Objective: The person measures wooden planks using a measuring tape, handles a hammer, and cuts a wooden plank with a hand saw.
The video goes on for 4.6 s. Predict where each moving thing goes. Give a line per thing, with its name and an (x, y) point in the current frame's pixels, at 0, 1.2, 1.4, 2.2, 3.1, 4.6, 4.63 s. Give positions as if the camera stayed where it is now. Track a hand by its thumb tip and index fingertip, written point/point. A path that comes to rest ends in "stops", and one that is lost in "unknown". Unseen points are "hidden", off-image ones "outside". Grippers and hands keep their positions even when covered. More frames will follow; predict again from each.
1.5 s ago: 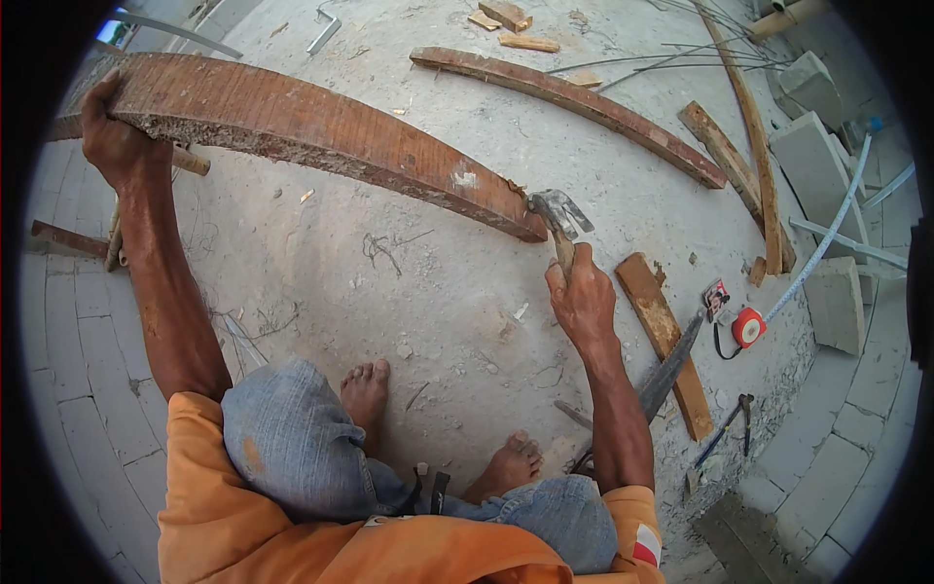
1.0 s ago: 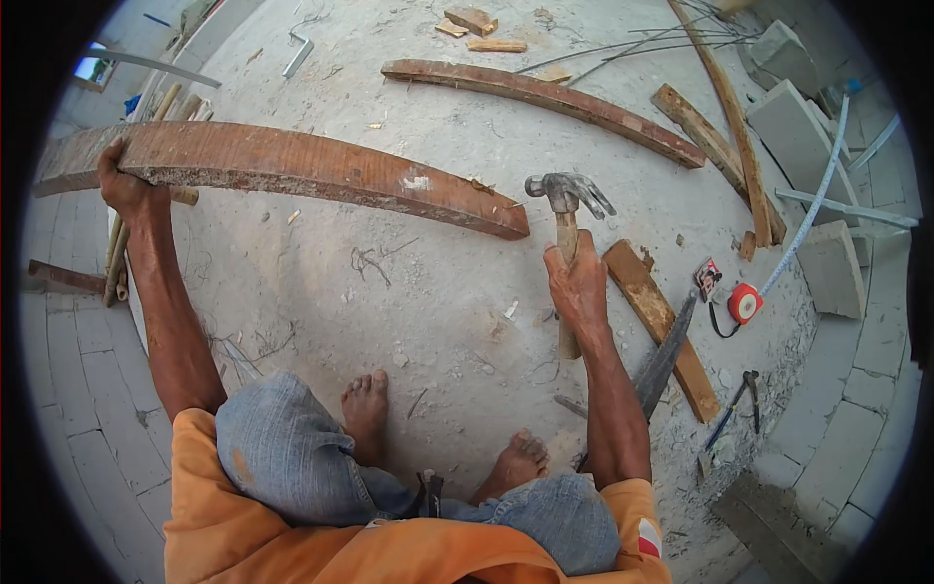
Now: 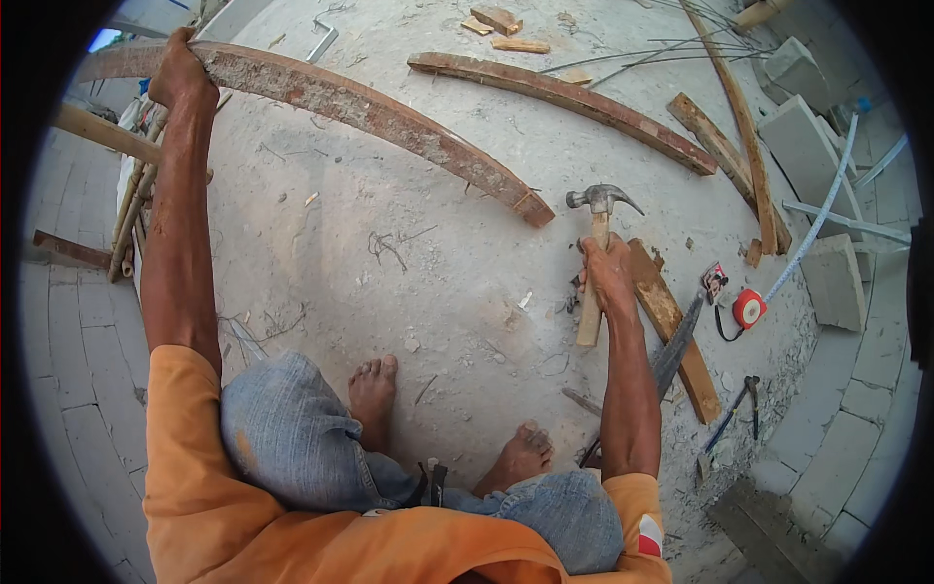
reddish-brown wooden plank with a nail: (314, 91) (411, 225) (411, 219) (498, 191) (514, 228) (520, 227) (522, 230)
claw hammer with wooden handle: (598, 248) (604, 355) stops
hand saw with dark handle: (668, 362) (668, 362) (668, 362) (692, 385) (741, 333) (694, 305) (692, 300)
left hand: (192, 31)/(192, 47) (268, 251)/(288, 265) (289, 262)/(292, 293) (480, 216)/(499, 167) (586, 270)/(620, 221) (587, 240)/(593, 225) (589, 248)/(598, 228)
right hand: (585, 239)/(588, 251) (608, 466)/(622, 450) (591, 486)/(604, 464) (626, 470)/(639, 473) (688, 399)/(701, 379) (650, 377)/(672, 357) (654, 365)/(675, 345)

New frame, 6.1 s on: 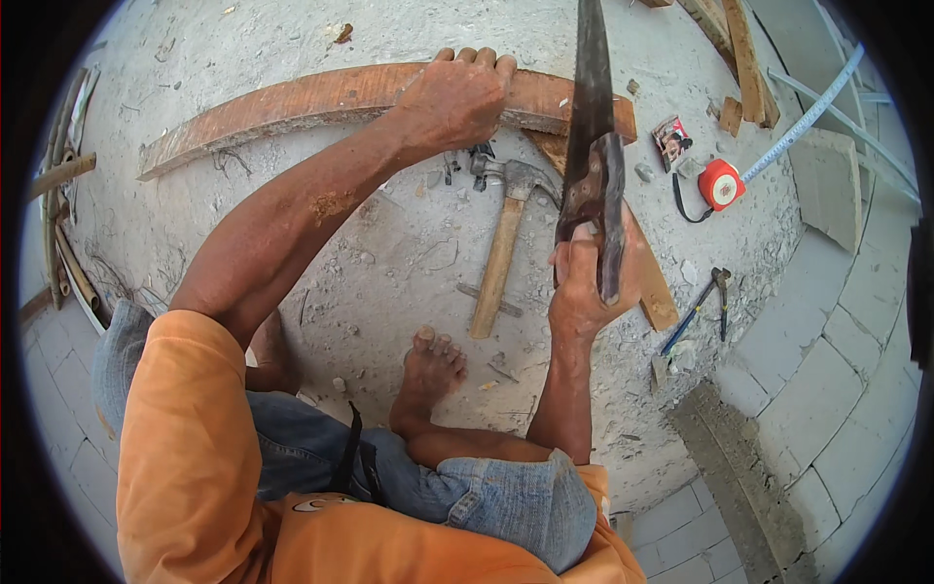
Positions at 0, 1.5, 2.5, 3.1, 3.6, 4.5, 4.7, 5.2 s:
reddish-brown wooden plank with a nail: (365, 91) (360, 105) (361, 114) (375, 116) (381, 113) (377, 103) (377, 97) (373, 91)
hand saw with dark handle: (590, 124) (578, 180) (574, 149) (587, 129) (596, 104) (572, 175) (580, 159) (571, 186)
left hand: (479, 102)/(493, 69) (470, 110)/(486, 86) (467, 123)/(487, 95) (471, 119)/(487, 97) (479, 125)/(501, 97) (472, 113)/(487, 89) (478, 101)/(492, 75) (471, 104)/(486, 73)
right hand: (581, 227)/(610, 196) (569, 291)/(597, 259) (564, 260)/(593, 232) (566, 251)/(596, 223) (574, 235)/(602, 210) (555, 282)/(590, 255) (566, 274)/(600, 245) (554, 318)/(590, 294)

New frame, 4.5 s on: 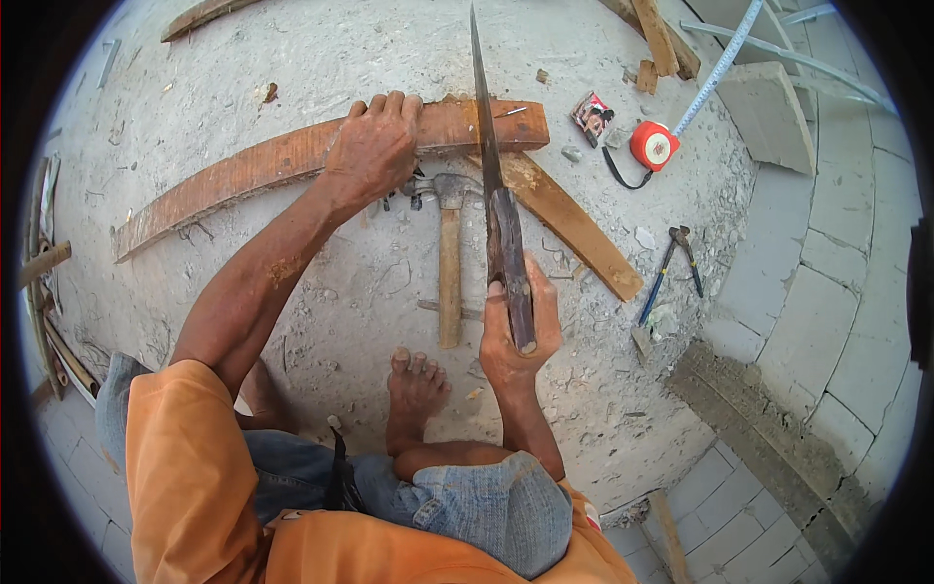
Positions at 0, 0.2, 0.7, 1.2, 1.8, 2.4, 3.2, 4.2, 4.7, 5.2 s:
reddish-brown wooden plank with a nail: (309, 149) (308, 143) (304, 139) (312, 133) (301, 129) (300, 150) (291, 153) (303, 144) (312, 134) (306, 141)
hand saw with dark handle: (492, 172) (497, 156) (493, 183) (516, 218) (500, 151) (507, 89) (495, 85) (486, 195) (501, 188) (519, 103)
left hand: (397, 139)/(406, 113) (399, 126)/(407, 99) (395, 131)/(402, 98) (397, 132)/(405, 86) (396, 116)/(397, 70) (410, 153)/(404, 102) (424, 156)/(409, 107) (416, 152)/(405, 105) (417, 140)/(407, 91) (421, 150)/(409, 98)
right hand: (500, 277)/(527, 244) (508, 267)/(535, 232) (507, 311)/(535, 280) (522, 321)/(551, 288) (522, 275)/(549, 237) (507, 206)/(537, 171) (499, 190)/(524, 157) (491, 288)/(515, 263) (490, 305)/(523, 274) (511, 218)/(549, 185)

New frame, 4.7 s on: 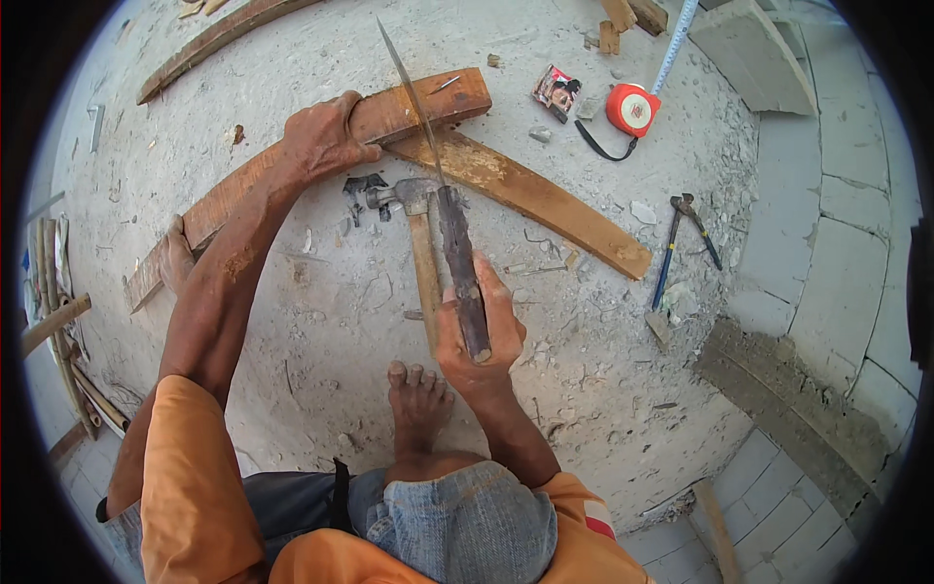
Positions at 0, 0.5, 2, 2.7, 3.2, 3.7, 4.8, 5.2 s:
reddish-brown wooden plank with a nail: (270, 166) (266, 174) (272, 181) (268, 181) (274, 172) (264, 163) (255, 171) (249, 174)
hand saw with dark handle: (441, 178) (428, 85) (462, 135) (429, 131) (444, 179) (437, 162) (414, 152) (413, 165)
right hand: (454, 303)/(480, 265) (449, 207)/(479, 162) (477, 259)/(506, 220) (460, 233)/(476, 197) (461, 284)/(485, 248) (464, 283)/(487, 245) (436, 284)/(458, 233) (430, 296)/(455, 240)

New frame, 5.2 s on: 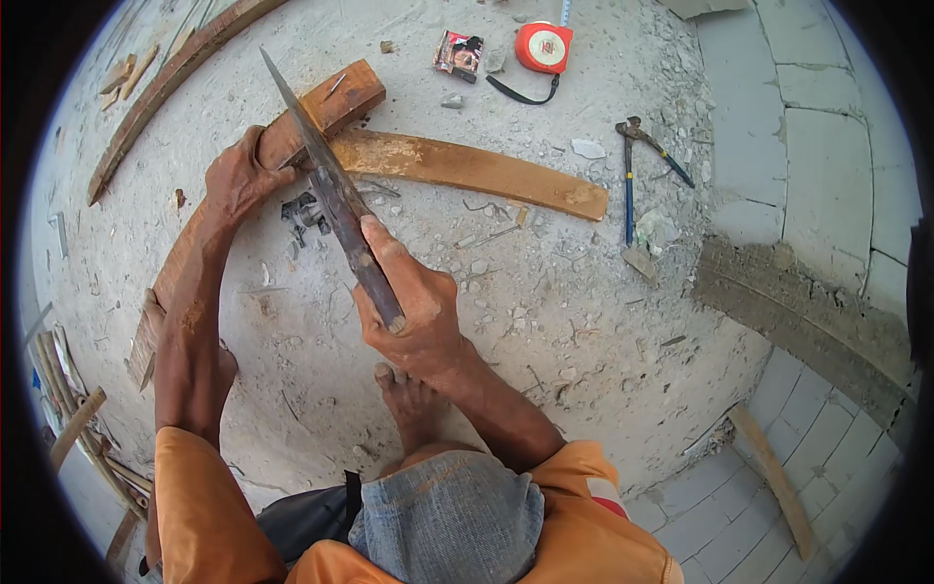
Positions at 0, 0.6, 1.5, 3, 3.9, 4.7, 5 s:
reddish-brown wooden plank with a nail: (200, 222) (217, 229) (220, 206) (215, 228) (213, 215) (216, 220) (215, 223)
hand saw with dark handle: (325, 168) (358, 213) (353, 178) (373, 145) (364, 168) (308, 82) (305, 87)
left hand: (294, 170)/(272, 134) (302, 192)/(278, 151) (312, 172)/(284, 134) (307, 180)/(285, 137) stops
right hand: (378, 288)/(382, 228) (404, 304)/(403, 257) (397, 313)/(403, 253) (442, 274)/(464, 223) (431, 281)/(438, 241) (356, 162)/(363, 118) (355, 162)/(362, 120)

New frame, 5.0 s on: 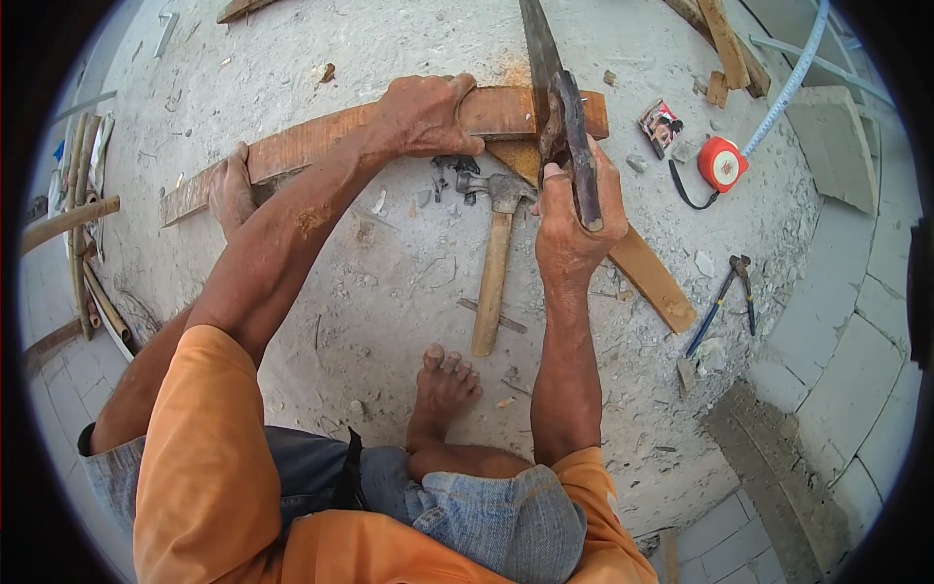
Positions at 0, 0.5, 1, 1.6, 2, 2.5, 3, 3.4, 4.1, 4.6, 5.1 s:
reddish-brown wooden plank with a nail: (353, 127) (346, 127) (350, 127) (374, 123) (358, 127) (360, 123) (354, 120) (356, 144) (348, 170) (362, 168) (359, 166)
hand saw with dark handle: (547, 76) (548, 265) (558, 87) (571, 232) (556, 231) (551, 140) (576, 224) (582, 86) (554, 99) (544, 92) (552, 80)
left hand: (470, 142)/(458, 94) (462, 140)/(458, 88) (467, 145)/(459, 95) (479, 141)/(479, 91) (460, 151)/(463, 97) (463, 159)/(463, 107) (466, 139)/(459, 89) (468, 157)/(464, 101) (478, 201)/(475, 136) (475, 199)/(472, 135) (470, 195)/(469, 133)
right hand: (552, 174)/(577, 143) (544, 377)/(574, 358) (559, 199)/(586, 167) (559, 343)/(584, 322) (547, 347)/(572, 317) (538, 280)/(570, 246) (575, 351)/(604, 326) (581, 201)/(611, 171) (554, 215)/(577, 184) (560, 209)/(589, 174) (555, 184)/(582, 153)

